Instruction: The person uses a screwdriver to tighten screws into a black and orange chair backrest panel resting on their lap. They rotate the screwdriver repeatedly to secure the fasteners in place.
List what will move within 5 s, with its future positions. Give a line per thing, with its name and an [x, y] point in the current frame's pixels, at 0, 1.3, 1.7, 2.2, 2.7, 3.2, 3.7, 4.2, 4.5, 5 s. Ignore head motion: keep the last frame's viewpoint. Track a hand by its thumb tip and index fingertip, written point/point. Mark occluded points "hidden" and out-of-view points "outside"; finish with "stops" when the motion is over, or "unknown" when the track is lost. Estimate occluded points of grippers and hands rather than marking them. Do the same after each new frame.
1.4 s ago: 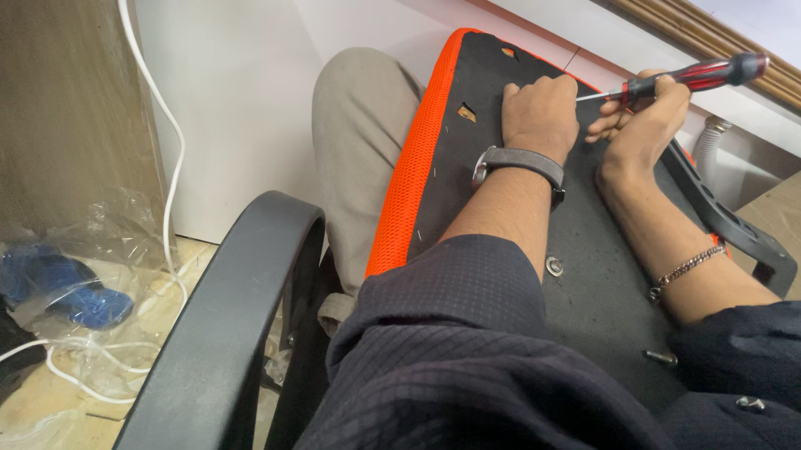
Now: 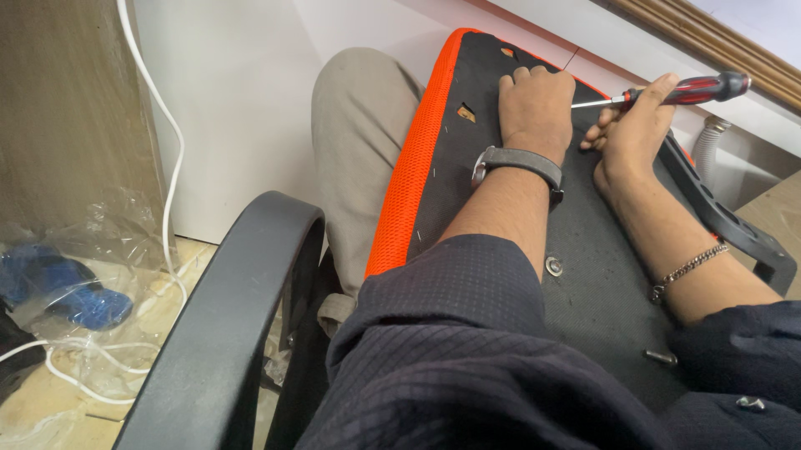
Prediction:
red and black screwdriver: [666, 94] [677, 73] stops
left hand: [555, 104]/[559, 95] [564, 112]/[564, 101] [560, 113]/[563, 103] [565, 122]/[562, 106] [564, 125]/[562, 109] [575, 114]/[567, 105] [570, 124]/[566, 109] [568, 128]/[565, 108] [569, 124]/[565, 106] [577, 115]/[567, 104]
right hand: [677, 76]/[636, 97] [664, 71]/[638, 78] [638, 66]/[644, 77] [645, 72]/[640, 78] [652, 83]/[649, 69] [642, 70]/[647, 74] [635, 71]/[645, 79] [648, 86]/[638, 77] [633, 69]/[646, 80] [632, 67]/[655, 64]

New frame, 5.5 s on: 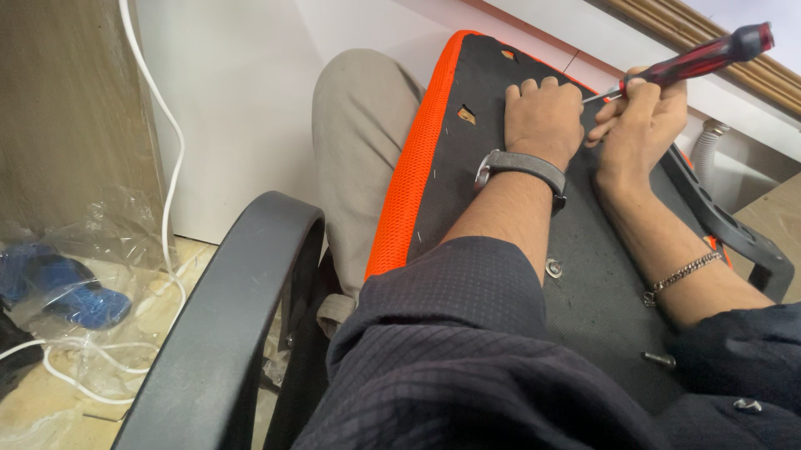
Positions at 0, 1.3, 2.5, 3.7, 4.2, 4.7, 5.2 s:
red and black screwdriver: [678, 67] [670, 90] [669, 102] [674, 86] [673, 82] stops
left hand: [578, 119]/[571, 109] [560, 117]/[563, 110] [557, 116]/[561, 108] [563, 127]/[561, 108] stops
right hand: [642, 76]/[638, 72] [653, 95]/[629, 96] [656, 99]/[628, 94] [650, 83]/[634, 88] [651, 76]/[634, 93] [647, 75]/[641, 89] [645, 70]/[644, 93]

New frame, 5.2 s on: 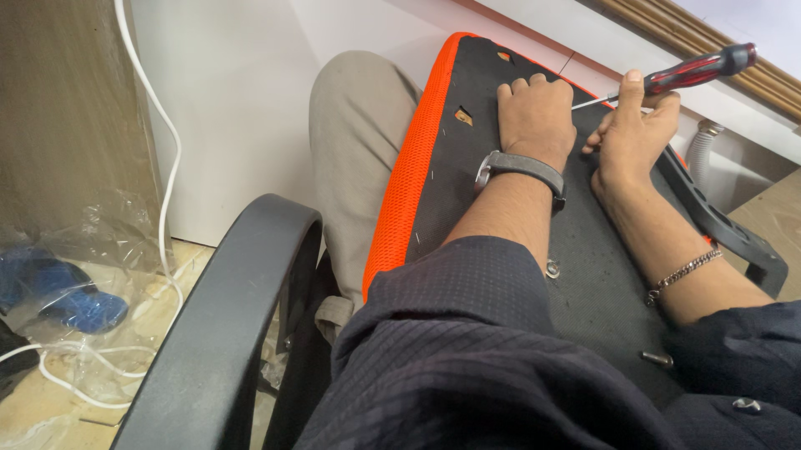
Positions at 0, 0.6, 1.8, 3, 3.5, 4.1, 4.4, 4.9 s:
red and black screwdriver: [667, 79] [666, 80] [662, 81] [665, 81] [663, 86] [664, 92] stops
left hand: [562, 125]/[557, 106] [559, 123]/[557, 106] [556, 122]/[556, 106] [552, 127]/[554, 113] [555, 129]/[554, 113] [558, 133]/[555, 115] [554, 132]/[554, 120] [553, 135]/[553, 122]
right hand: [637, 72]/[637, 95] [635, 78]/[632, 98] [637, 79]/[626, 97] [636, 82]/[631, 104] [637, 86]/[632, 98] [636, 83]/[637, 102] [650, 104]/[626, 95] [641, 93]/[629, 105]

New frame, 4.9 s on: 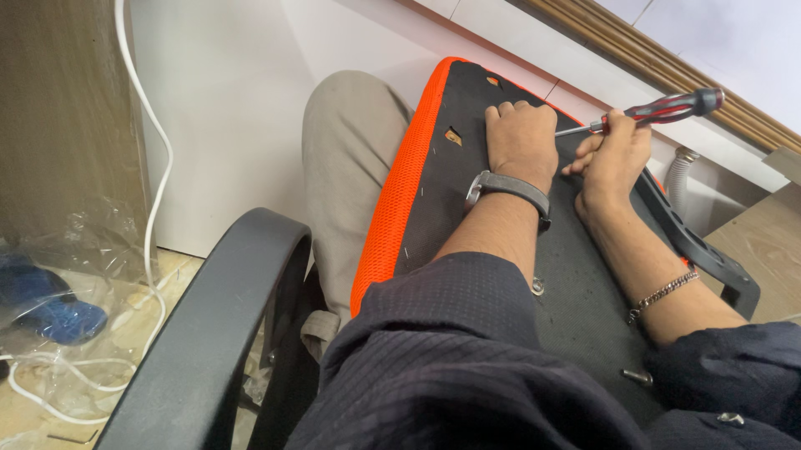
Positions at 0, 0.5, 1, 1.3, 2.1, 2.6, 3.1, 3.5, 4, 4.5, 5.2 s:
red and black screwdriver: [642, 115] [640, 114] [642, 115] [643, 120] [638, 126] [642, 130] [641, 130] [641, 140] stops
left hand: [539, 149]/[539, 137] [541, 145]/[540, 136] [542, 147]/[541, 133] [541, 147]/[540, 137] [547, 154]/[539, 139] [549, 156]/[542, 134] [541, 148]/[540, 136] [546, 157]/[544, 136] stops
right hand: [621, 112]/[609, 123] [617, 109]/[610, 124] [618, 106]/[614, 126] [624, 125]/[601, 118] [620, 126]/[599, 134] [617, 124]/[605, 134] [620, 114]/[610, 139] [623, 126]/[606, 145] [618, 137]/[602, 139] [607, 135]/[600, 140] [607, 133]/[600, 139]

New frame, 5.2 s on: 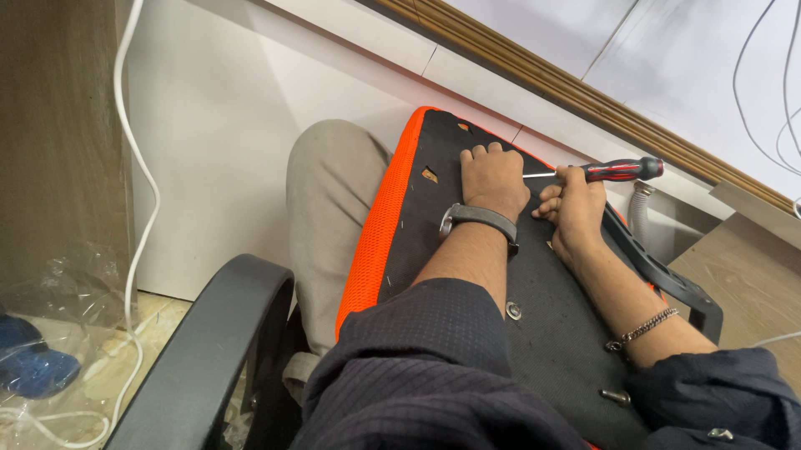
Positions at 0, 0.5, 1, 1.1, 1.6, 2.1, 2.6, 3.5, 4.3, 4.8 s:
red and black screwdriver: [595, 171] [594, 164] [593, 152] [593, 155] [593, 150] [583, 164] [584, 161] stops
left hand: [517, 191]/[510, 181] [529, 177]/[516, 168] [520, 171]/[513, 152] [521, 173]/[514, 153] [517, 164]/[514, 147] [503, 167]/[503, 162] [510, 177]/[506, 162] [530, 184]/[520, 181] [524, 180]/[518, 181] [526, 185]/[518, 191]
right hand: [565, 167]/[560, 173] [569, 154]/[562, 173] [579, 148]/[572, 157] [579, 147]/[570, 159] [578, 143]/[567, 155] [571, 156]/[561, 169] [569, 158]/[560, 166] [579, 158]/[553, 168] [568, 152]/[568, 166] [570, 155]/[565, 164]

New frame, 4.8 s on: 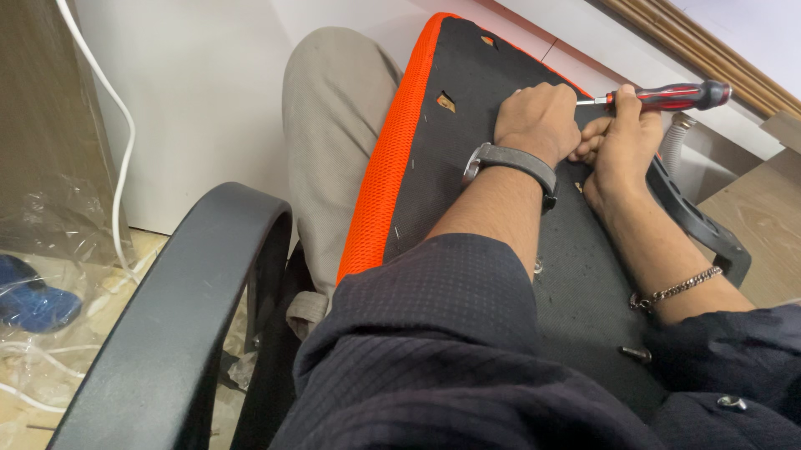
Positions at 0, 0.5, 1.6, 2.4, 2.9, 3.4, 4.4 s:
left hand: [568, 129]/[557, 137] [571, 127]/[558, 129] [570, 126]/[559, 125] [572, 134]/[561, 133] [575, 129]/[564, 128] [579, 130]/[567, 120] [576, 134]/[566, 132]
right hand: [630, 91]/[619, 103] [629, 91]/[618, 103] [629, 94]/[602, 110] [625, 94]/[612, 105] [630, 88]/[616, 103] [630, 87]/[616, 99] [629, 98]/[608, 108]

